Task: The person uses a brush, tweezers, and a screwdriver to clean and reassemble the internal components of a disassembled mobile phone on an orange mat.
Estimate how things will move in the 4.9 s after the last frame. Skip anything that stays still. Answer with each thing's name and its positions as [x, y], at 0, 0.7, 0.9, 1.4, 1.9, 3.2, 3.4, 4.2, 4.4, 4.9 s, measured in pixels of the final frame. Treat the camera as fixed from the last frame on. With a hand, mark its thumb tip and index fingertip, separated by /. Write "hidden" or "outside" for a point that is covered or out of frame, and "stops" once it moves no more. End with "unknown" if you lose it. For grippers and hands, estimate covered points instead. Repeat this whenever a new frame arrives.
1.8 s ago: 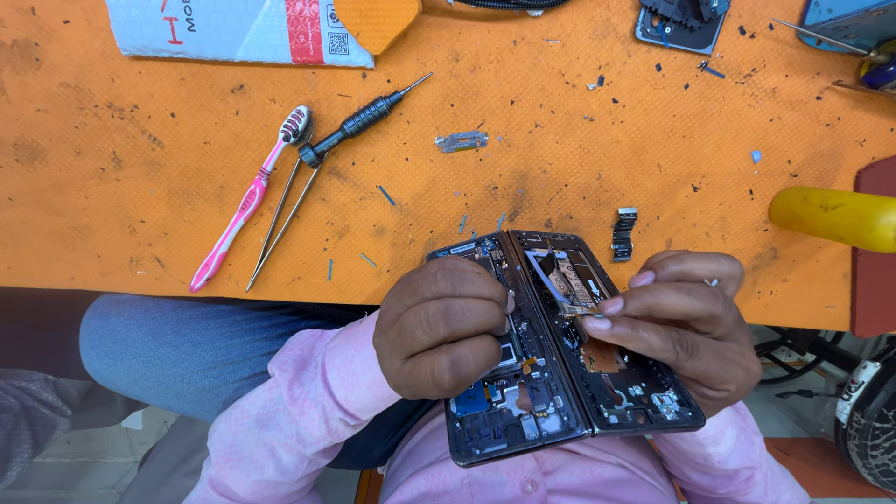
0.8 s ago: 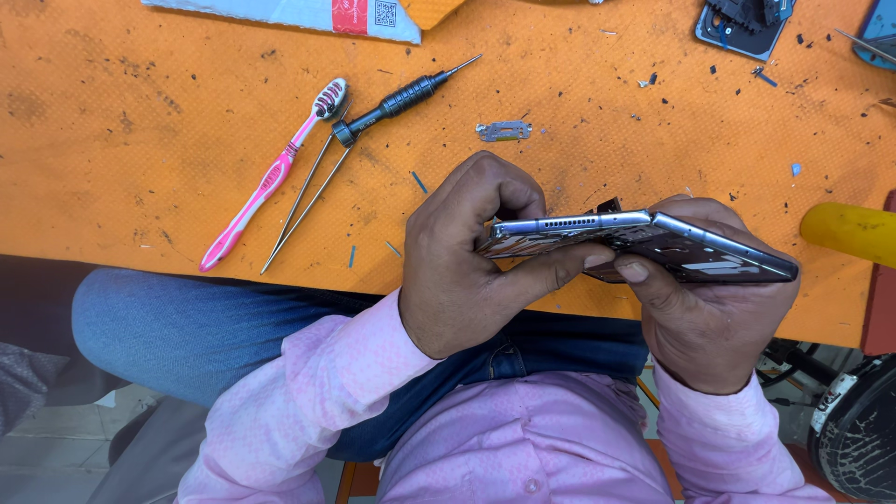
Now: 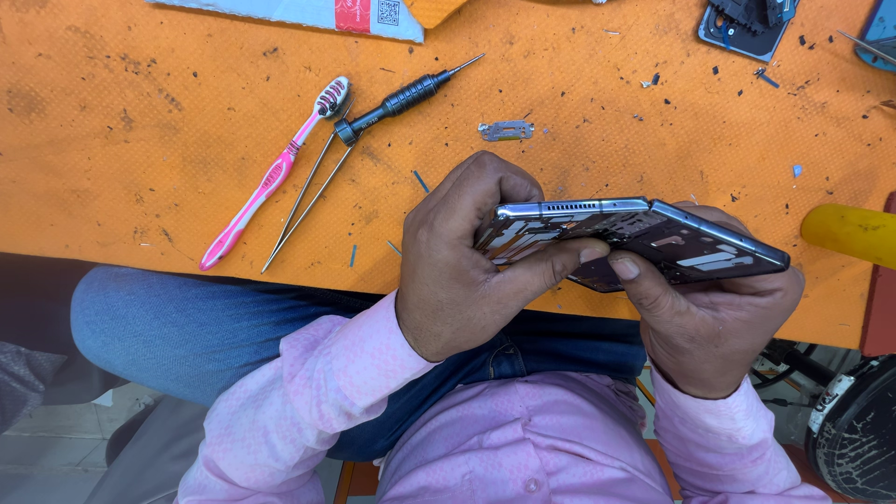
disassembled foldable phone: [633, 241] [640, 234] [642, 231] [642, 231] [644, 226] [663, 225] [679, 226] [652, 214] [613, 265] [582, 270]
left hand: [589, 253]/[527, 212] [584, 246]/[531, 214] [579, 245]/[537, 212] [582, 245]/[560, 209] [584, 243]/[560, 216] [580, 255]/[577, 203] [572, 276]/[601, 207] [616, 339]/[553, 182] [611, 365]/[544, 192] [523, 324]/[534, 288]
right hand: [620, 258]/[658, 217] [617, 248]/[649, 224] [619, 248]/[645, 225] [617, 244]/[643, 226] [619, 239]/[642, 220] [628, 228]/[672, 208] [632, 217]/[675, 204] [614, 220]/[658, 175] [604, 254]/[622, 198] [569, 262]/[556, 192]

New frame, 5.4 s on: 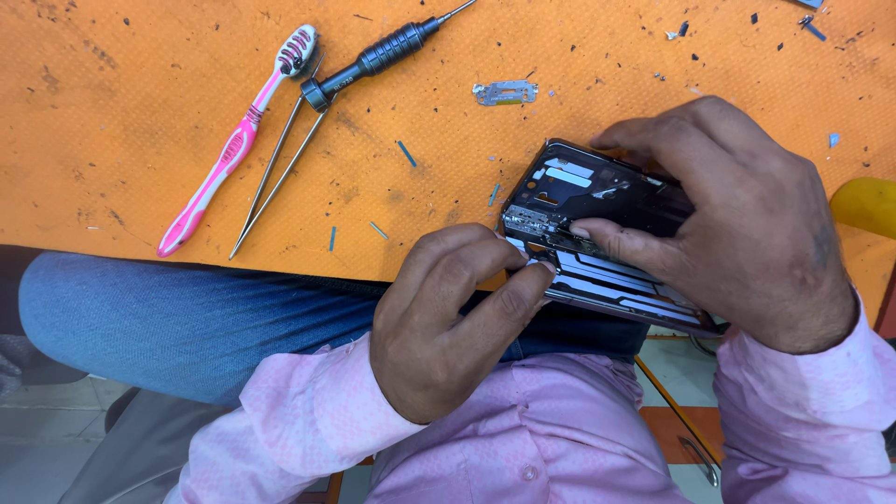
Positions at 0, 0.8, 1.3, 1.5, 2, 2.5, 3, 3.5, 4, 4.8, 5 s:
disassembled foldable phone: [599, 238] [600, 284] [596, 245] [595, 244] [596, 247] [591, 247] [594, 249] [600, 249] [611, 251] stops
small flat metal bracket: [504, 92] [504, 92] [504, 92] [504, 92] [504, 92] [504, 92] [504, 92] [522, 98] hidden hidden hidden
left hand: [533, 300]/[544, 268] [524, 347]/[552, 326] [531, 310]/[534, 279] [529, 311]/[532, 277] [531, 312]/[536, 279] [536, 325]/[536, 278] [481, 113]/[477, 75] [499, 102]/[489, 84] [544, 245]/[546, 240] [555, 237]/[554, 236] [562, 225]/[560, 218]
right hand: [582, 225]/[606, 143] [581, 278]/[596, 202] [582, 235]/[596, 161] [587, 238]/[592, 155] [590, 243]/[600, 161] [581, 244]/[606, 174] [587, 244]/[598, 167] [609, 235]/[609, 156] [620, 235]/[606, 163] [596, 249]/[607, 168] [595, 247]/[615, 171]

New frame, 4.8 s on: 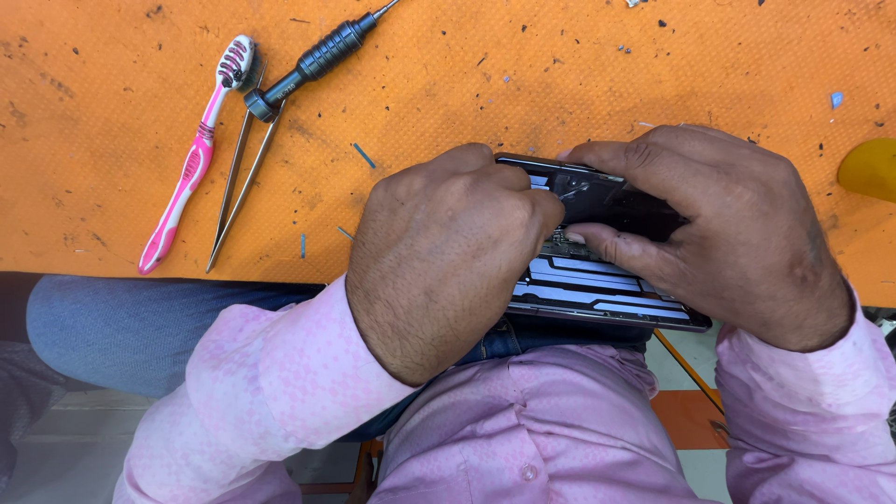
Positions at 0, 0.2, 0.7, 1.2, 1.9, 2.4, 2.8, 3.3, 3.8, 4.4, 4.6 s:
disassembled foldable phone: [588, 245] [587, 246] [589, 247] [587, 248] [586, 254] [585, 257] [586, 258] [593, 269] [635, 199] [628, 223] [629, 221]
left hand: [525, 234]/[525, 233] [531, 222]/[529, 214] [526, 236]/[538, 117] [534, 233]/[537, 128] [538, 241]/[535, 160] [537, 240]/[529, 171] [538, 240]/[536, 162] [559, 235]/[593, 148] [637, 371]/[508, 296] [583, 308]/[548, 281] [597, 341]/[526, 277]
right hand: [576, 241]/[581, 155] [575, 239]/[588, 158] [577, 238]/[585, 161] [578, 247]/[581, 163] [580, 244]/[581, 169] [581, 250]/[582, 171] [580, 255]/[587, 183] [591, 254]/[604, 201] [615, 206]/[625, 167] [619, 217]/[613, 189] [623, 218]/[616, 190]

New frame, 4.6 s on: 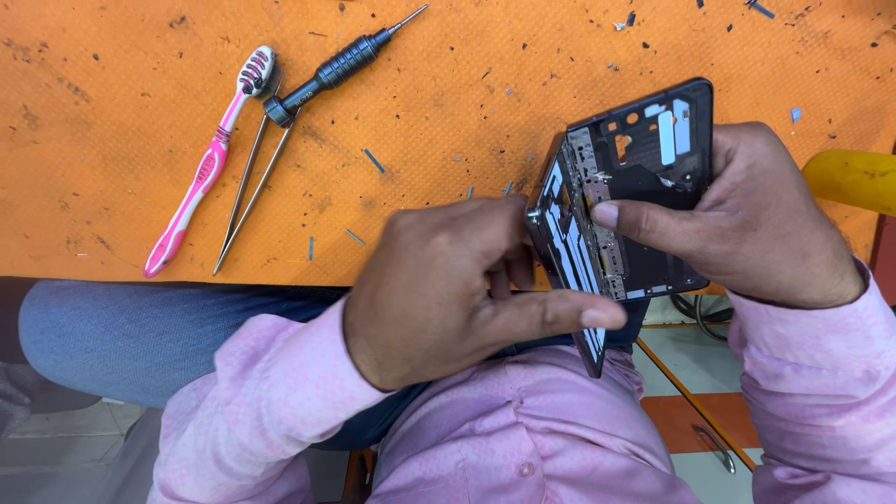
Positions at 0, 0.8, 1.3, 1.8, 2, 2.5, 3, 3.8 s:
disassembled foldable phone: [616, 213] [737, 174] [751, 214] [749, 212] [744, 202] [691, 152] [673, 148] [677, 143]
dark precision screwdriver: [343, 64] [343, 64] [343, 64] [343, 64] [343, 64] [343, 64] [326, 52] [296, 154]
left hand: [593, 314]/[525, 262] [562, 253]/[513, 139] [558, 195]/[541, 135] [602, 70]/[600, 60] [600, 69]/[597, 47] [426, 125]/[436, 100] [309, 99]/[307, 77] [308, 164]/[268, 137]
right hand: [609, 216]/[602, 191] [761, 156]/[732, 156] [781, 188]/[739, 190] [758, 190]/[736, 181] [757, 186]/[733, 179] [709, 138]/[701, 96] [699, 122]/[695, 88] [691, 132]/[686, 93]

